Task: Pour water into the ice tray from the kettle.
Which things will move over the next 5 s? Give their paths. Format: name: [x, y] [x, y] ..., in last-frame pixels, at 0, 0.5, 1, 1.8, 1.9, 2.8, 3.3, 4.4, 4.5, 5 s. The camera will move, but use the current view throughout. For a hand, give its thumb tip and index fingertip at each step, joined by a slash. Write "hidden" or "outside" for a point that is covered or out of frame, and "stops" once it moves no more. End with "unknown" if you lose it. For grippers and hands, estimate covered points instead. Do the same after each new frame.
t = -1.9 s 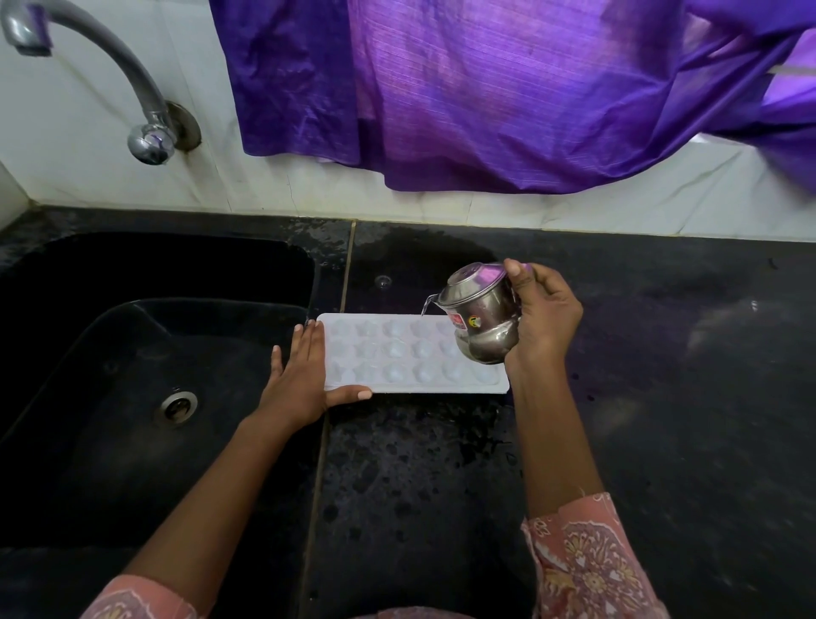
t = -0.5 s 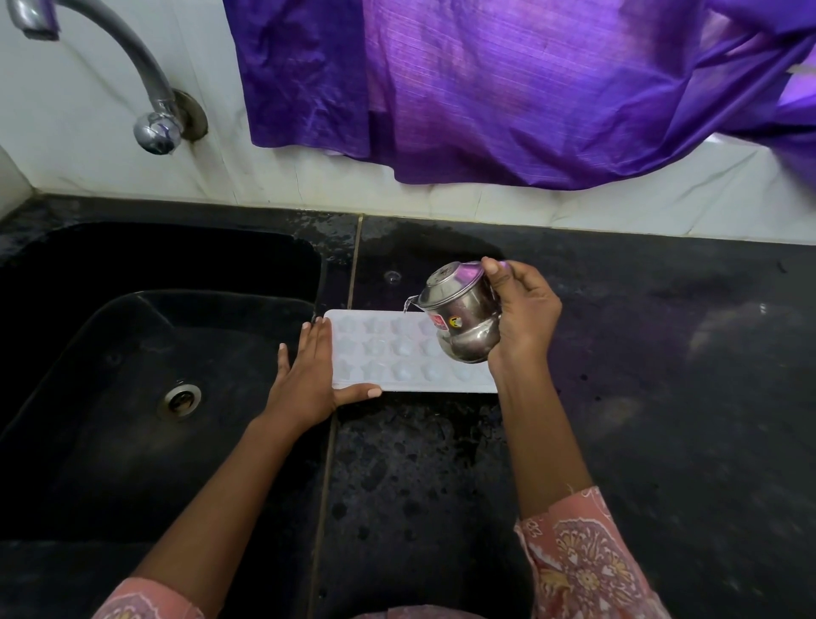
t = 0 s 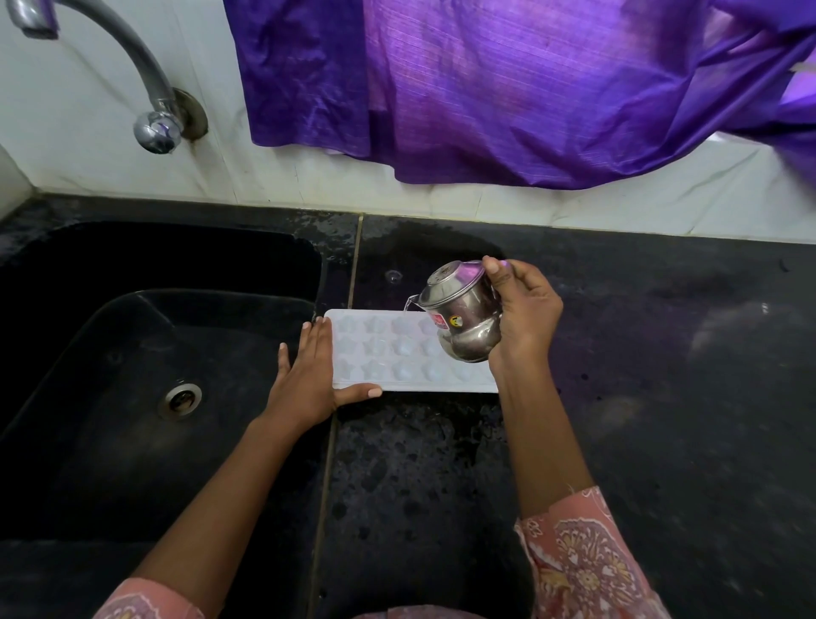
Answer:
small steel kettle with lid: [462, 313] [459, 307] [437, 309] [431, 307] [431, 307] [405, 301] [400, 299] [442, 295] [471, 300] [552, 323]
right hand: [482, 260]/[496, 264] [487, 259]/[494, 263] [453, 258]/[466, 260] [446, 255]/[460, 257] [447, 257]/[459, 258] [419, 251]/[432, 252] [414, 249]/[425, 250] [479, 245]/[482, 250] [501, 248]/[507, 255] [590, 273]/[594, 279]

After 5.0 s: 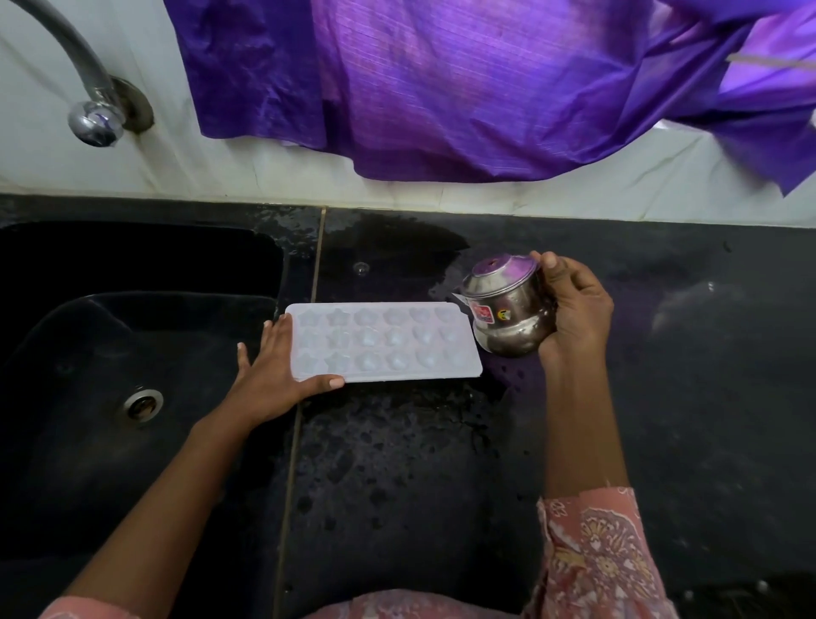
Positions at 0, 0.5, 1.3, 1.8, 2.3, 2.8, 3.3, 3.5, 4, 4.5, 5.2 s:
small steel kettle with lid: [507, 305] [524, 314] [523, 309] [524, 308] [505, 308] [493, 308] [493, 306] [493, 306] [492, 306] [477, 305] [464, 310]
right hand: [540, 255]/[544, 261] [551, 262]/[562, 266] [545, 253]/[558, 258] [551, 256]/[559, 259] [530, 255]/[538, 259] [509, 256]/[523, 256] [509, 254]/[523, 254] [509, 254]/[523, 254] [509, 254]/[522, 256] [499, 253]/[507, 258] [476, 257]/[488, 256]

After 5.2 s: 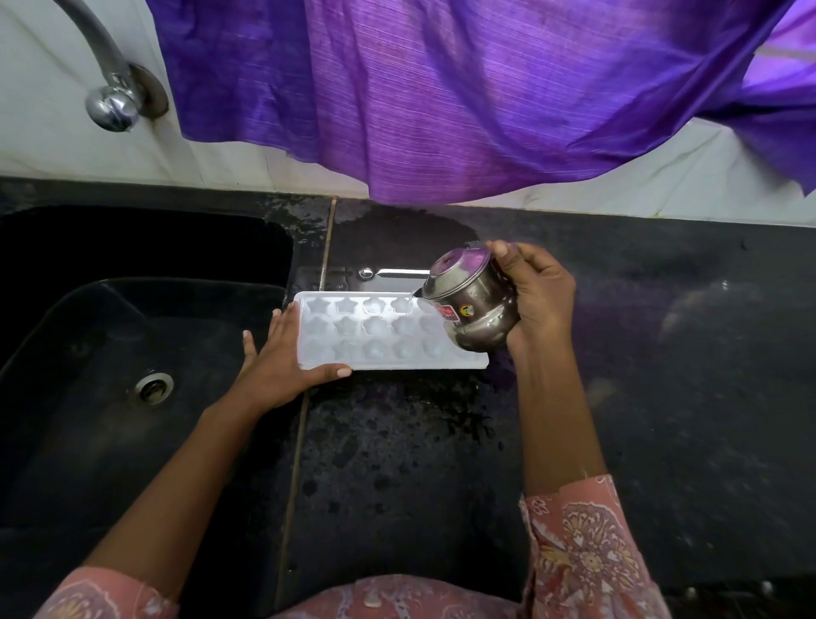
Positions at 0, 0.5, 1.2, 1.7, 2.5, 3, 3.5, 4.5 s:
small steel kettle with lid: [472, 300] [471, 298] [469, 299] [464, 296] [458, 297] [462, 300] [446, 296] [439, 299]
right hand: [486, 248]/[498, 247] [484, 245]/[500, 244] [483, 244]/[497, 246] [485, 243]/[494, 247] [471, 247]/[485, 247] [477, 247]/[491, 248] [467, 244]/[474, 246] [449, 246]/[460, 245]

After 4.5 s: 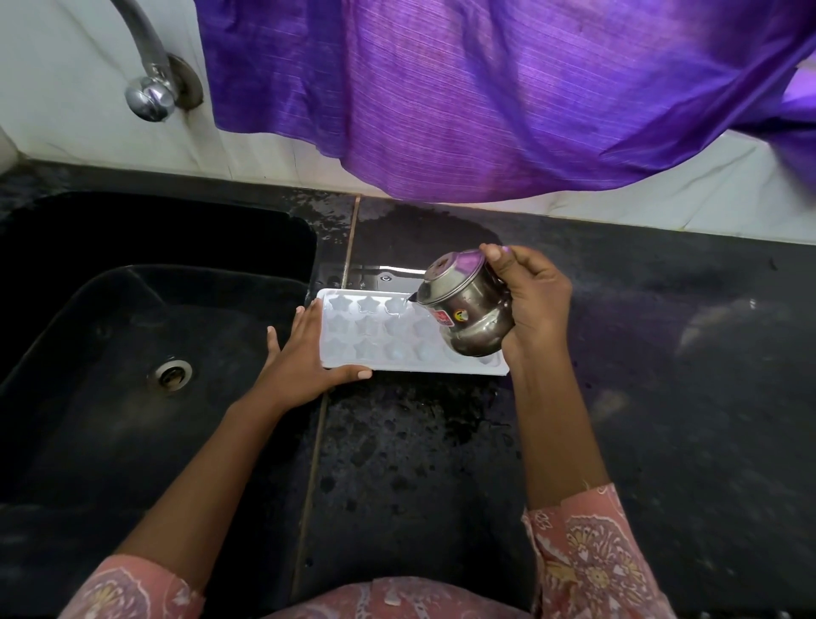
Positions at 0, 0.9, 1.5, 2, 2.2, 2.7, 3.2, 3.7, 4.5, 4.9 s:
small steel kettle with lid: [467, 304] [465, 302] [457, 299] [433, 301] [431, 302] [430, 302] [430, 300] [426, 299] [393, 301] [391, 298]
right hand: [480, 252]/[491, 251] [479, 250]/[492, 249] [478, 244]/[489, 249] [443, 249]/[456, 250] [440, 249]/[453, 250] [440, 250]/[450, 248] [440, 248]/[452, 247] [441, 246]/[452, 247] [398, 249]/[412, 249] [395, 244]/[410, 243]

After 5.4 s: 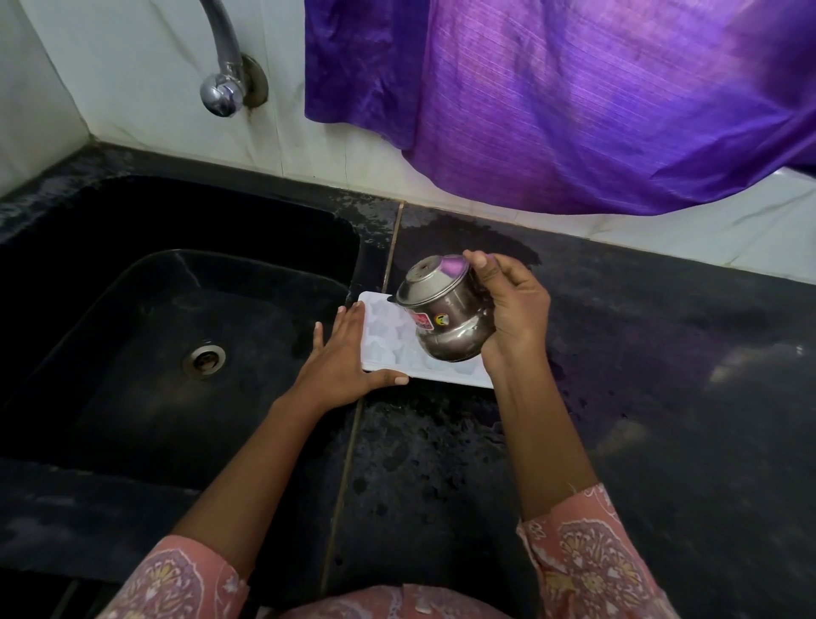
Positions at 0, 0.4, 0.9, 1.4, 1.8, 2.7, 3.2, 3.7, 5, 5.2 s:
small steel kettle with lid: [446, 308] [494, 305] [590, 340] [619, 359] [619, 356] [625, 357] [601, 347] [592, 346] stops
right hand: [464, 256]/[477, 259] [530, 252]/[532, 255] [628, 294]/[633, 294] [652, 310]/[653, 309] [646, 306]/[653, 303] [654, 303]/[667, 304] [641, 300]/[637, 296] [621, 297]/[623, 292] stops

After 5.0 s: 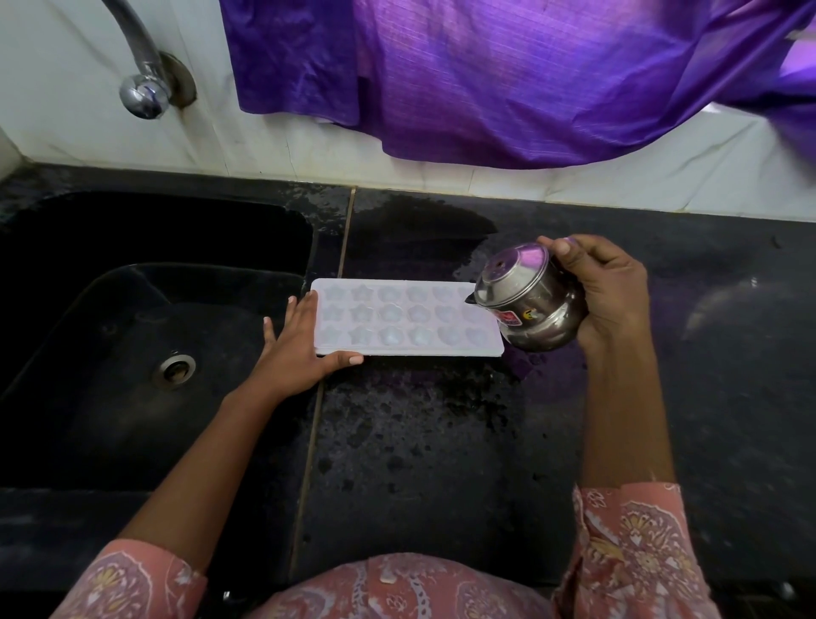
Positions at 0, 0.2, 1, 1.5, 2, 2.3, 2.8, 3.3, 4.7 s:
small steel kettle with lid: [530, 297] [528, 296] [499, 297] [495, 294] [496, 290] [496, 293] [492, 293] [469, 294] [462, 290]
right hand: [549, 246]/[555, 242] [548, 244]/[553, 239] [510, 243]/[517, 240] [505, 241]/[514, 237] [501, 238]/[515, 232] [502, 239]/[516, 233] [504, 239]/[517, 235] [481, 241]/[490, 238] [465, 237]/[479, 231]

